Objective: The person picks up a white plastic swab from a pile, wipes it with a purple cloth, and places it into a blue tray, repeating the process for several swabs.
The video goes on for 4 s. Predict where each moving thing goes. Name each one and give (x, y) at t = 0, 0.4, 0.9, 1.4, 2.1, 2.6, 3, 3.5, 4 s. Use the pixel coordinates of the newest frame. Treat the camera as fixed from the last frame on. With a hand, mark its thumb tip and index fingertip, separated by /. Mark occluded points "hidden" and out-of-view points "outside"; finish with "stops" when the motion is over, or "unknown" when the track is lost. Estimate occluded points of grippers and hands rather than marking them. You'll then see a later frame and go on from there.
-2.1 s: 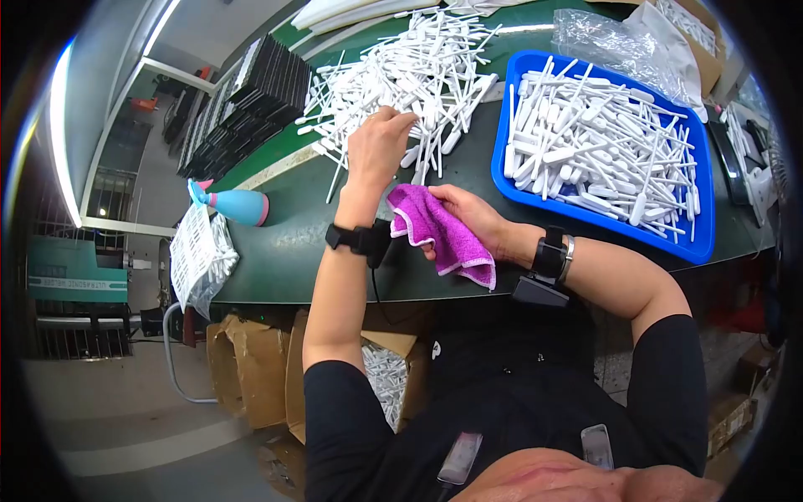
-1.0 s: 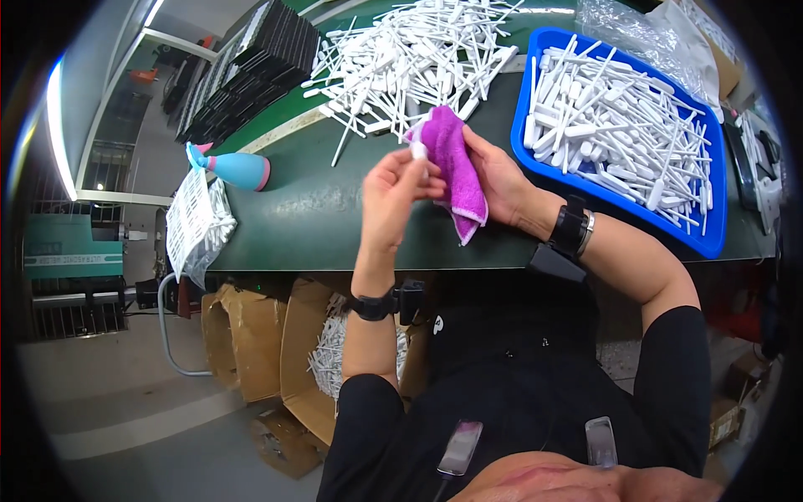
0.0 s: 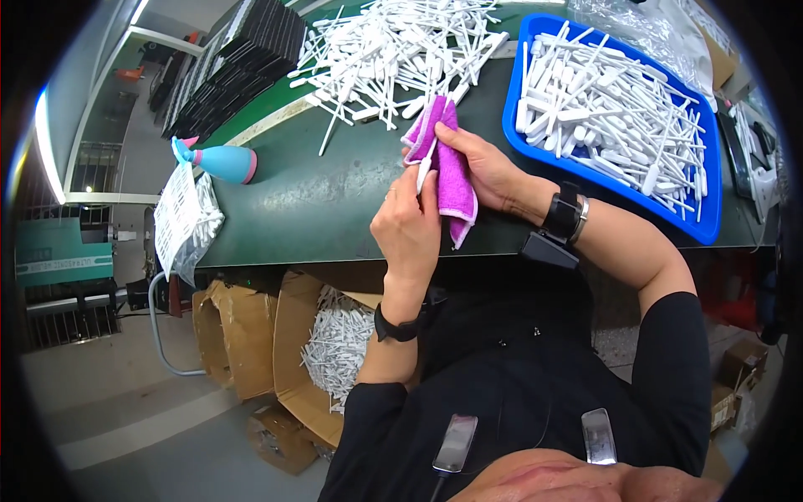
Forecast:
purple cloth: (448, 169) (443, 176) (455, 173) (456, 168) (440, 221) (433, 203) (398, 181) (445, 199) (443, 196)
white plastic swab: (428, 158) (428, 181) (441, 171) (446, 170) (393, 184) (359, 178) (597, 115) hidden hidden
left hand: (424, 177)/(416, 174) (420, 189)/(434, 195) (436, 195)/(443, 186) (446, 198)/(451, 190) (377, 169)/(391, 173) (311, 167)/(327, 160) (565, 139)/(575, 127) (415, 98)/(404, 104) (433, 74)/(438, 63)
right hand: (440, 123)/(415, 138) (430, 138)/(409, 156) (438, 131)/(418, 153) (441, 122)/(419, 146) (410, 197)/(409, 213) (405, 164)/(395, 186) (412, 159)/(403, 193) (417, 163)/(415, 195) (417, 162)/(419, 197)

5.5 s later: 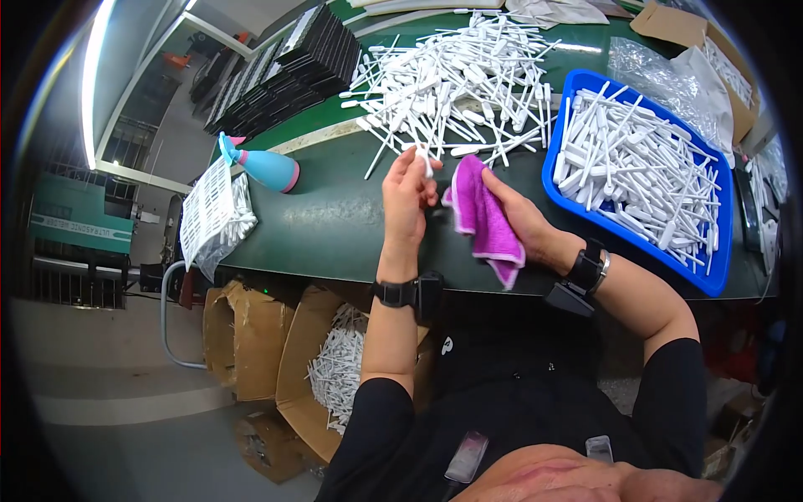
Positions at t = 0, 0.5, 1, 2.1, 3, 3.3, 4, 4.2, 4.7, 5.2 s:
purple cloth: (486, 218) (499, 223) (482, 215) (472, 223) (476, 238) (485, 215) (481, 206) (509, 207) (467, 180) (487, 225)
white plastic swab: (423, 156) (491, 255) (464, 209) (417, 191) (400, 186) (389, 187) (472, 238) (492, 268) (625, 143) hidden
left hand: (415, 160)/(423, 152) (494, 261)/(500, 268) (478, 228)/(468, 225) (397, 182)/(413, 183) (395, 178)/(402, 176) (368, 185)/(383, 180) (464, 213)/(474, 237) (488, 250)/(483, 271) (620, 148)/(610, 152) (467, 117)/(466, 110)
right hand: (484, 173)/(460, 196) (490, 172)/(477, 191) (475, 173)/(462, 196) (460, 188)/(443, 202) (447, 211)/(437, 197) (470, 179)/(455, 195) (476, 170)/(460, 189) (485, 161)/(471, 174) (461, 186)/(452, 192) (465, 185)/(458, 201)

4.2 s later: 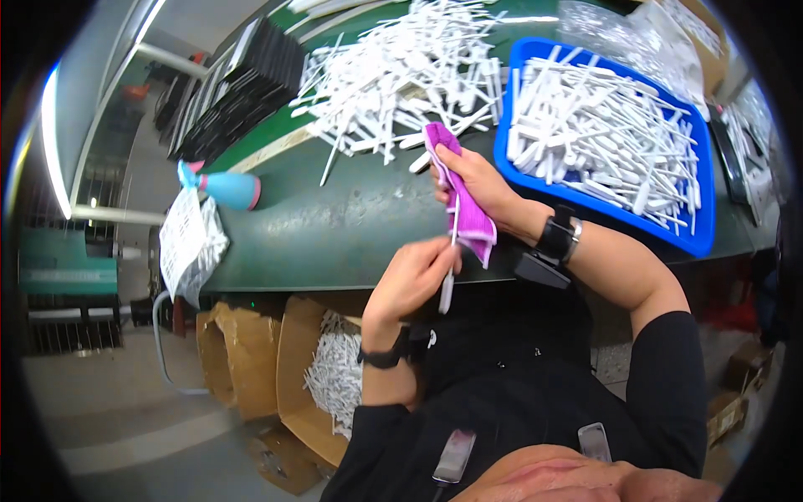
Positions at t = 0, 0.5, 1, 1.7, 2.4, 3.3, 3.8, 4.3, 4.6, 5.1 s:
purple cloth: (462, 195) (413, 174) (440, 217) (444, 205) (440, 188) (457, 211) (434, 199) (428, 233) stops
white plastic swab: (452, 261) (576, 108) hidden hidden hidden hidden hidden hidden hidden hidden
white plastic swab: hidden hidden (409, 108) (371, 153) (384, 172) (449, 233) (413, 195) (370, 176) (361, 184) (358, 191)
left hand: (444, 243)/(444, 265) (570, 115)/(561, 120) (408, 108)/(408, 101) (367, 152)/(375, 142) (385, 180)/(395, 169) (459, 244)/(456, 267) (436, 214)/(426, 215) (358, 155)/(374, 160) (313, 165)/(331, 165) (377, 187)/(392, 198)
right hand: (429, 152)/(418, 167) (407, 182)/(401, 189) (411, 181)/(407, 198) (418, 162)/(412, 183) (436, 137)/(414, 156) (437, 149)/(429, 172) (421, 157)/(409, 177) (400, 194)/(403, 222) (400, 196)/(394, 219) (407, 187)/(394, 190)

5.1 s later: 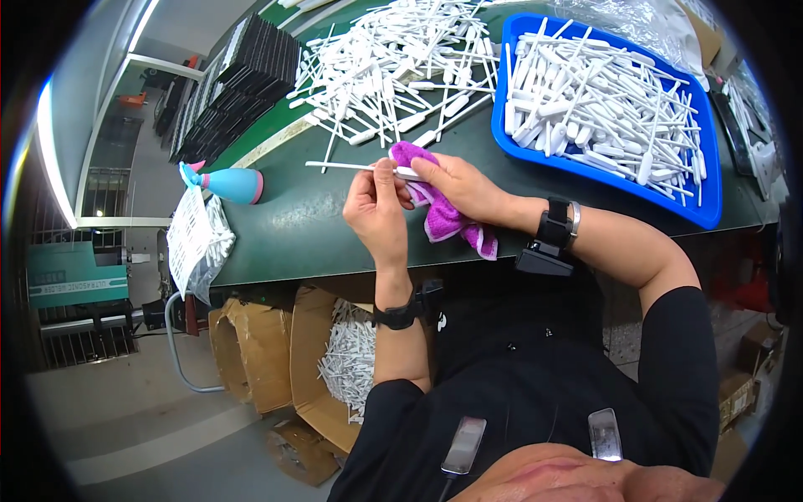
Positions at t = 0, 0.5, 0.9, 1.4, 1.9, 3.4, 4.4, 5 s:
purple cloth: (442, 207) (443, 210) (417, 179) (449, 199) (447, 198) (464, 181) (459, 222) (461, 216)
white plastic swab: (366, 168) (365, 141) (552, 95) hidden hidden hidden hidden hidden
white plastic swab: hidden hidden hidden (405, 111) (383, 105) (457, 209) (367, 166) (402, 150)
left hand: (385, 162)/(401, 174) (385, 139)/(389, 150) (567, 81)/(548, 83) (412, 109)/(403, 105) (383, 129)/(385, 125) (466, 224)/(451, 230) (312, 143)/(330, 143) (401, 154)/(412, 164)
right hand: (415, 162)/(404, 167) (410, 176)/(409, 182) (411, 190)/(405, 186) (413, 161)/(414, 187) (414, 163)/(417, 189) (442, 129)/(433, 152) (410, 186)/(421, 209) (420, 156)/(404, 170)

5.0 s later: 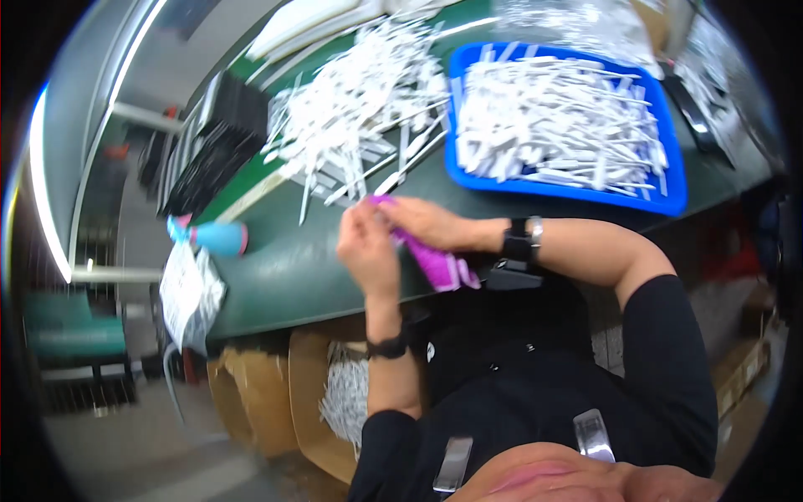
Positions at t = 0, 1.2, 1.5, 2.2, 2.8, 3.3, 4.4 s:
purple cloth: (427, 254) (420, 251) (438, 243) (424, 245) (419, 243) (434, 236) (436, 236)
white plastic swab: (409, 164) (409, 164) (412, 154) (322, 146) (350, 203) (335, 200) (428, 253)
left hand: (364, 205)/(376, 212) (339, 181)/(337, 180) (390, 182)/(379, 177) (313, 166)/(324, 162) (345, 227)/(348, 215) (351, 223)/(351, 213) (437, 267)/(447, 266)
right hand: (381, 204)/(370, 218) (373, 213)/(390, 245) (378, 211)/(392, 243) (373, 203)/(386, 239) (379, 193)/(371, 231) (395, 187)/(392, 224) (405, 166)/(412, 196)

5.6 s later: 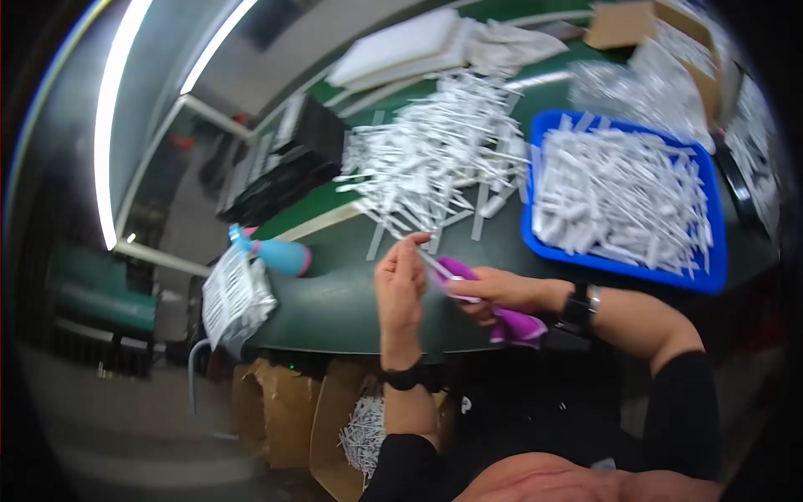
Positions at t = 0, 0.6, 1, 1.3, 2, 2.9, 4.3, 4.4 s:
purple cloth: (492, 309) (482, 284) (486, 297) (483, 305) (486, 321) (485, 305) (487, 273) (488, 269)
white plastic swab: (435, 265) (420, 265) (421, 255) (395, 229) hidden hidden hidden hidden
white plastic swab: hidden hidden hidden hidden hidden (433, 190) (441, 234) (446, 240)
left hand: (403, 243)/(417, 242) (412, 261)/(432, 261) (434, 256)/(445, 257) (388, 217)/(404, 224) (526, 147)/(528, 155) (424, 191)/(431, 188) (444, 254)/(454, 243) (447, 261)/(459, 251)
right hand: (449, 284)/(469, 300) (459, 265)/(463, 275) (456, 267)/(450, 267) (446, 280)/(449, 284) (442, 290)/(442, 296) (448, 282)/(460, 294) (475, 224)/(467, 254) (485, 217)/(466, 248)

